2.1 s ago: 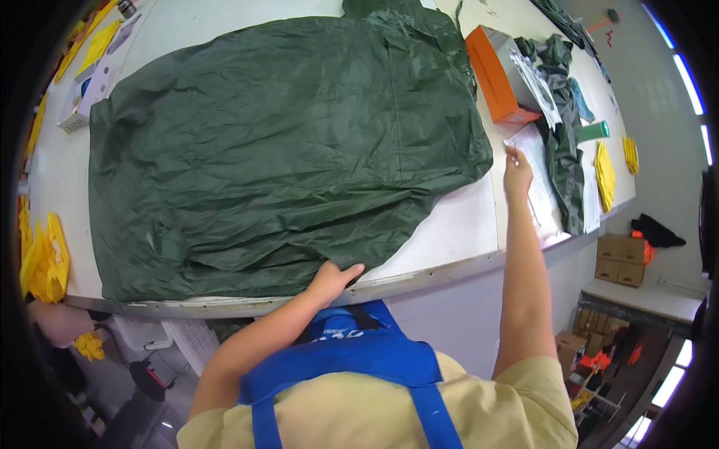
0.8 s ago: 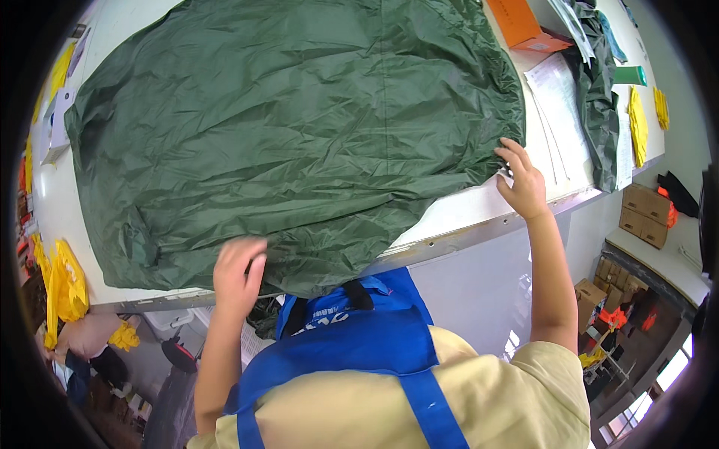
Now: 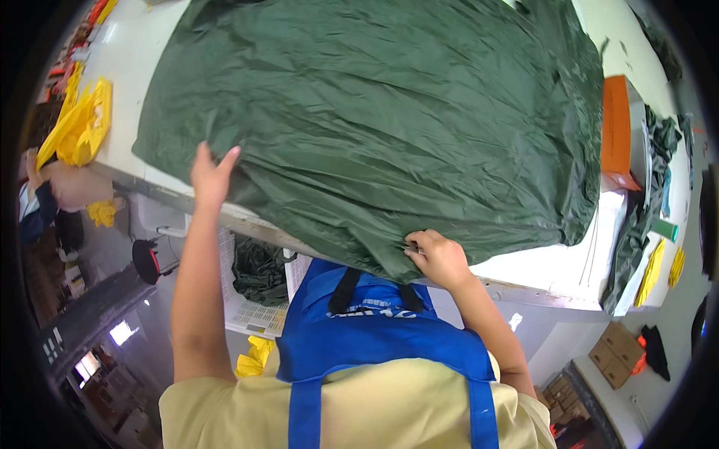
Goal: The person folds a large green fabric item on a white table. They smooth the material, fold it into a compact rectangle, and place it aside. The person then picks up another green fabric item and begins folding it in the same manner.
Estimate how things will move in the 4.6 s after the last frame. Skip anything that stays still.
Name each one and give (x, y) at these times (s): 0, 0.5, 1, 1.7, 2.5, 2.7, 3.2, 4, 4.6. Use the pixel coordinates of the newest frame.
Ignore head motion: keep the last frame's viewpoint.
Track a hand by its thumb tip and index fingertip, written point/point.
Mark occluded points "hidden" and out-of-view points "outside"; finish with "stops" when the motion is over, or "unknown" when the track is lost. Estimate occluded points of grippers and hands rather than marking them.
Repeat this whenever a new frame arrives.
large green raincoat: (376, 129) (312, 106) (300, 116) (354, 108) (314, 109) (317, 107) (340, 103) (378, 108) (346, 109)
small thread snips: (413, 247) hidden hidden (387, 229) (421, 239) (423, 237) hidden hidden (410, 246)
left hand: (235, 150)/(216, 145) (257, 209)/(232, 170) (265, 214)/(255, 201) (215, 153)/(220, 137) (183, 115)/(180, 112) (180, 133)/(179, 123) (212, 163)/(211, 159) (198, 126)/(207, 117) (265, 191)/(263, 164)
right hand: (411, 254)/(412, 242) (330, 128)/(322, 135) (363, 134)/(353, 137) (375, 231)/(394, 199) (422, 240)/(426, 214) (422, 240)/(432, 215) (471, 203)/(493, 189) (552, 219)/(553, 221) (415, 243)/(412, 222)

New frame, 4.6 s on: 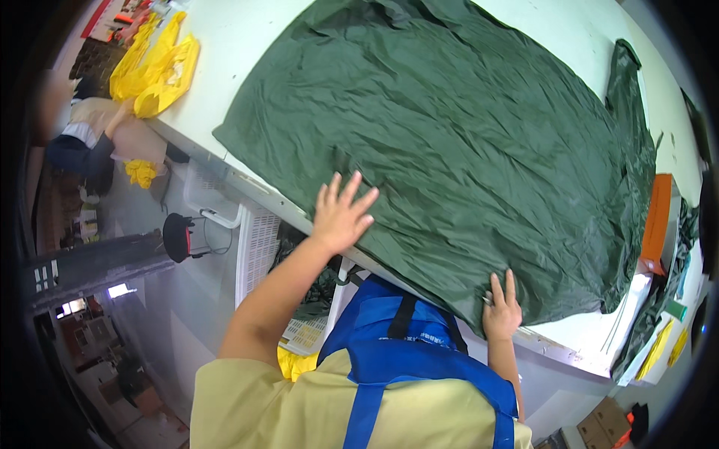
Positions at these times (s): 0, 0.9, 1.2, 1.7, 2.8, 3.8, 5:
large green raincoat: (438, 163) (438, 163) (448, 138) (443, 166) (428, 150) (426, 152) (447, 197)
small thread snips: (488, 299) hidden hidden hidden hidden (443, 133) hidden
left hand: (369, 219)/(375, 191) (316, 9)/(299, 2) (311, 8)/(306, 10) (336, 102)/(332, 99) (375, 187)/(386, 148) (386, 138)/(385, 128) (314, 147)/(289, 124)
right hand: (491, 297)/(495, 278) (581, 266)/(583, 264) (605, 108)/(613, 112) (610, 124)/(620, 125) (571, 150)/(578, 139) (422, 131)/(433, 123) (604, 120)/(619, 110)

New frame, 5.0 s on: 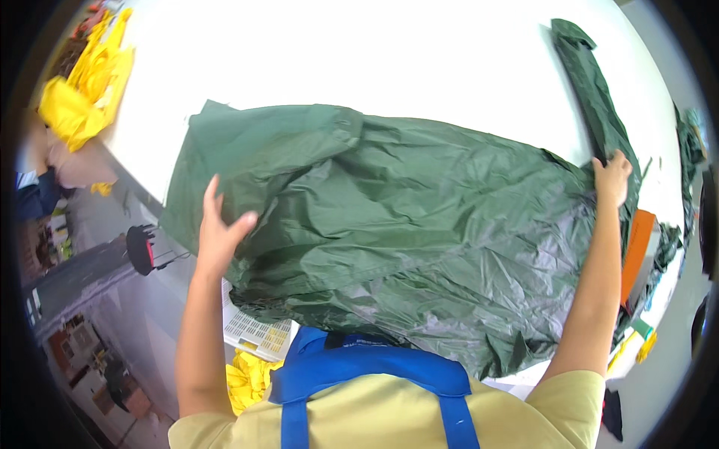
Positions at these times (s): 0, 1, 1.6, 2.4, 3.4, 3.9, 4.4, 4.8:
large green raincoat: (410, 230) (391, 205) (404, 165) (406, 192) (406, 192) (406, 192) (406, 192) (399, 199)
small thread snips: hidden hidden hidden (509, 235) (545, 333) (552, 365) stops
left hand: (255, 219)/(224, 184) (211, 166)/(216, 166) unknown
right hand: (597, 159)/(617, 151) (627, 177)/(629, 181) (679, 200)/(673, 190) (514, 237)/(515, 213) (561, 341)/(572, 336) (515, 335)/(531, 326) (485, 361)/(502, 349) (467, 371)/(465, 364)

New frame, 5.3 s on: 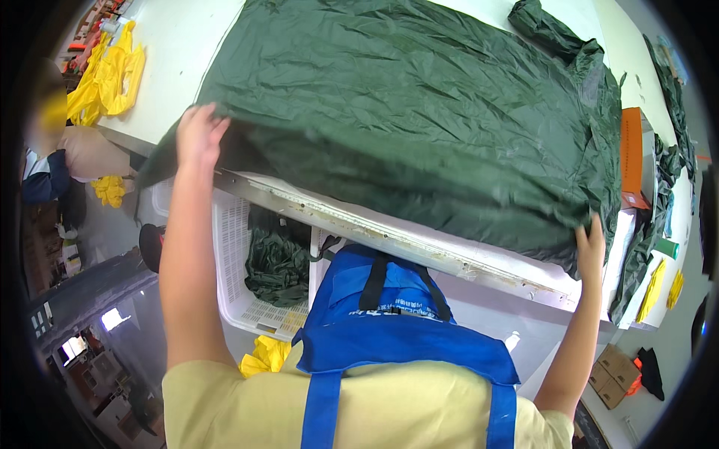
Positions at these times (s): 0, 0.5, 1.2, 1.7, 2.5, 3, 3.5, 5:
large green raincoat: (410, 129) (405, 121) (366, 109) (355, 108) (486, 113) (618, 17) (443, 134) (414, 104)
left hand: (211, 105)/(208, 108) (379, 119)/(380, 92) (224, 140)/(207, 124) (192, 144)/(185, 149) (491, 47)/(487, 19) unknown
right hand: (578, 228)/(584, 214) (551, 164)/(561, 162) (515, 198)/(525, 176) (517, 201)/(526, 177) (566, 102)/(565, 96) (549, 115)/(551, 104) (546, 155)/(543, 141) (601, 150)/(599, 135)

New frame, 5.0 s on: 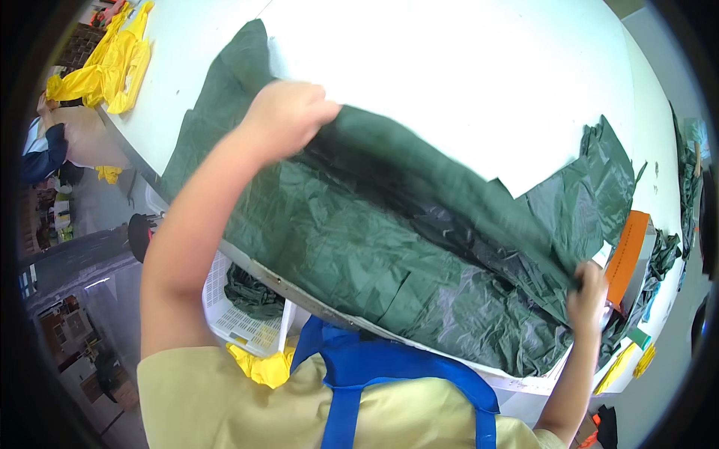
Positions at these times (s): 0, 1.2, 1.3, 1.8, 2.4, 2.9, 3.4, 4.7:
large green raincoat: (382, 230) (437, 285) (429, 281) (372, 232) (325, 201) (321, 183) (347, 198) (503, 307)
left hand: (315, 124)/(317, 119) (326, 263)/(327, 229) (328, 264)/(328, 230) (353, 260)/(362, 228) (199, 157)/(203, 156) (198, 140)/(191, 139) (211, 161)/(209, 160) (398, 314)/(437, 298)
right hand: (574, 285)/(576, 274) (577, 319)/(578, 313) (575, 316)/(576, 309) (471, 309)/(484, 278) (427, 287)/(443, 263) (426, 287)/(444, 264) (403, 277)/(434, 254) (387, 291)/(411, 272)

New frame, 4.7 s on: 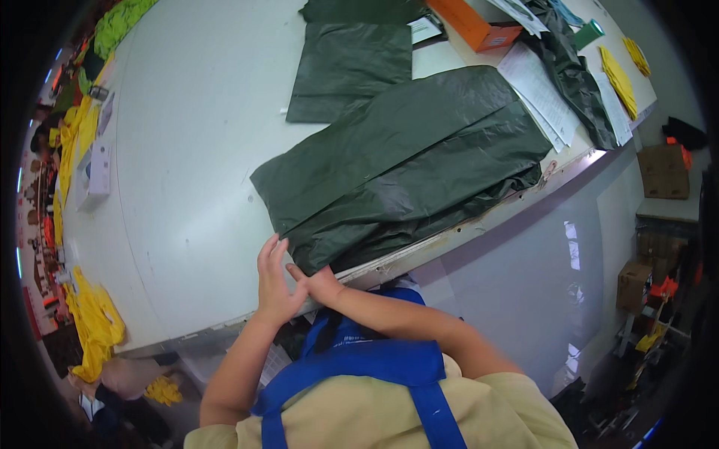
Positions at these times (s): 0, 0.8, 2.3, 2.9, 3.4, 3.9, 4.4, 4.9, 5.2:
large green raincoat: (399, 168) (370, 189) (360, 209) (378, 208) (385, 206) (385, 192) (396, 184) (406, 182) (406, 182)
left hand: (308, 278)/(292, 239) (278, 306)/(262, 274) (276, 295)/(255, 281) (248, 223)/(224, 198) (288, 224)/(265, 192) (409, 187)/(422, 165) (437, 183)/(446, 175) (437, 193)/(459, 171) (451, 119)/(448, 92)
right hand: (289, 273)/(293, 244) (492, 180)/(488, 181) (511, 131)/(515, 137) (511, 128)/(515, 133) (514, 140)/(514, 143) (518, 159)/(518, 162) (502, 161)/(508, 163) (482, 157)/(498, 133) (476, 166)/(495, 145)

